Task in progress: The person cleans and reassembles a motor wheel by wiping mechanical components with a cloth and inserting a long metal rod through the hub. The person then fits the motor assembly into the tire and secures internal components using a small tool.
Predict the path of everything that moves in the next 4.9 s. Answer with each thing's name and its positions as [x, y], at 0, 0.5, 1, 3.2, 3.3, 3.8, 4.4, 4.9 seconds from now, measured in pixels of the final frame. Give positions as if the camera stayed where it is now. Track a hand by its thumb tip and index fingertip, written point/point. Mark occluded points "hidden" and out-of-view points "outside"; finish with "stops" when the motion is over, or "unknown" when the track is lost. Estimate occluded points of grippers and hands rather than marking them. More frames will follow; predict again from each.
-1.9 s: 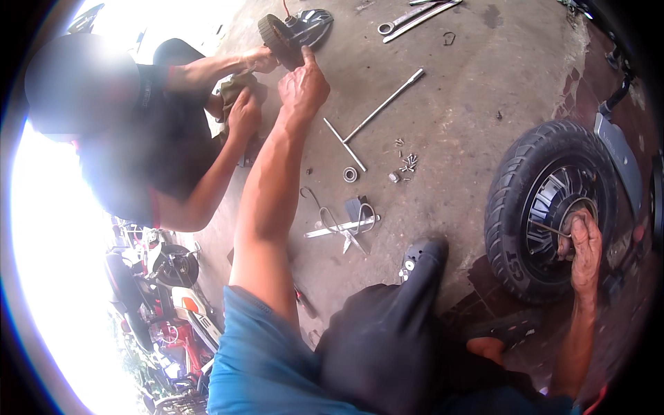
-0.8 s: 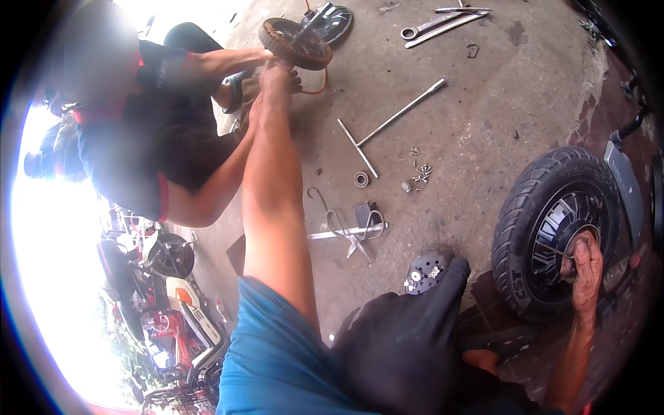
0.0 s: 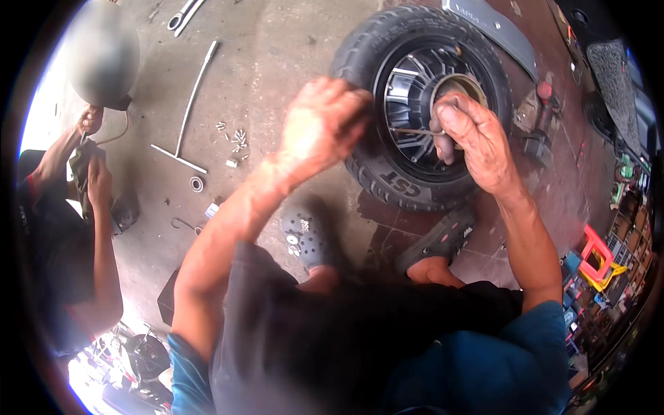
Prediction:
long metal hex key: [417, 132] [426, 140] [436, 138] [424, 139] [422, 136] [419, 143] [435, 141] [435, 135]
left hand: [362, 119]/[366, 99] [391, 140]/[393, 133] [407, 142]/[405, 133] [391, 143]/[397, 127] [388, 142]/[396, 123] [395, 142]/[398, 130] [400, 143]/[401, 134] [406, 140]/[404, 131]
right hand: [446, 106]/[436, 126] [458, 125]/[444, 135] [459, 149]/[450, 134] [456, 135]/[431, 143] [457, 134]/[429, 139] [446, 154]/[435, 149] [462, 138]/[439, 138] [461, 141]/[444, 120]

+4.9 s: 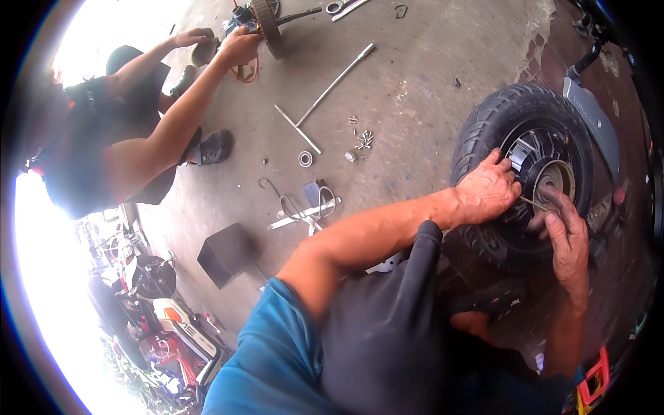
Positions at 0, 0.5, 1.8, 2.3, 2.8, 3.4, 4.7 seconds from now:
long metal hex key: [532, 203] [527, 210] [518, 204] hidden hidden [473, 188] [515, 174]
left hand: [506, 199]/[507, 191] [504, 200]/[504, 192] [498, 191]/[515, 188] [509, 181]/[510, 179] [483, 180]/[492, 175] [491, 190]/[497, 188] [495, 184]/[494, 177]
right hand: [552, 214]/[545, 193] [537, 236]/[542, 222] [537, 226]/[548, 213] [544, 209]/[541, 205] [514, 191]/[506, 186] [570, 181]/[574, 171] [536, 198]/[535, 180]

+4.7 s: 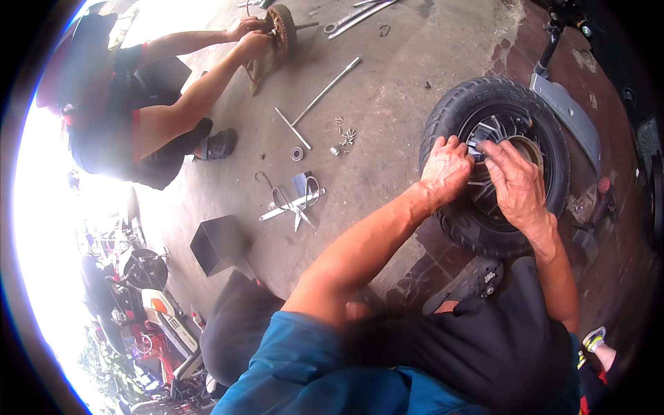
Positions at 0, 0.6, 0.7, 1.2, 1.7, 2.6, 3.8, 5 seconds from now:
long metal hex key: [476, 153] [479, 163] [478, 161] [471, 165] [469, 165] [477, 160] hidden [478, 177]
left hand: [463, 170]/[463, 166] [466, 171]/[467, 165] [464, 171]/[465, 163] [290, 63]/[276, 51] [444, 184]/[448, 163] [457, 172]/[461, 163] [460, 168]/[467, 160] [463, 176]/[467, 168]
right hand: [491, 162]/[487, 146] [485, 173]/[482, 159] [486, 171]/[481, 156] [484, 180]/[483, 163] [487, 179]/[487, 162] [490, 181]/[485, 159] [485, 172]/[490, 165] [494, 167]/[473, 170]

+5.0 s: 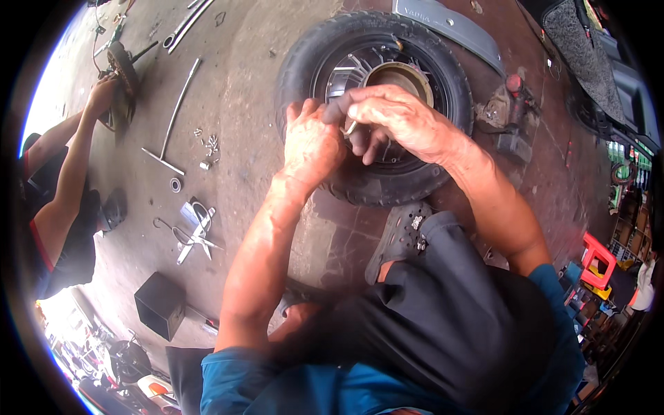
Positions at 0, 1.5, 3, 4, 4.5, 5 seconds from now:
long metal hex key: [350, 128] [349, 121] [343, 119] [328, 111] [365, 93] [417, 163]
left hand: [338, 132]/[340, 121] [346, 138]/[345, 124] [277, 100]/[275, 80] [215, 158]/[212, 156] [207, 153]/[204, 153] [318, 175]/[321, 164]
right hand: [355, 110]/[332, 124] [358, 103]/[331, 116] [344, 92]/[338, 112] [343, 101]/[337, 91] [406, 54]/[374, 65] [479, 134]/[450, 139]

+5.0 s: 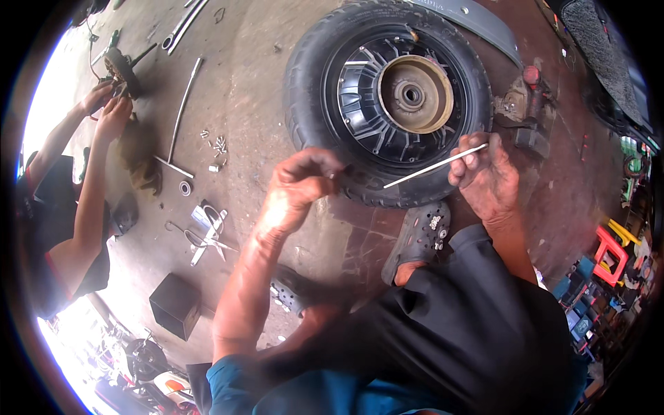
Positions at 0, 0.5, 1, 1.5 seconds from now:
long metal hex key: [437, 166] [439, 153] [436, 155] [419, 146]
small metal bolt: hidden [375, 176] [379, 170] [362, 150]
left hand: [334, 180]/[336, 169] [369, 177]/[372, 168] [376, 172]/[377, 162] [366, 155]/[361, 146]
right hand: [501, 135]/[472, 141] [508, 135]/[483, 133] [503, 135]/[481, 140] [492, 131]/[458, 131]

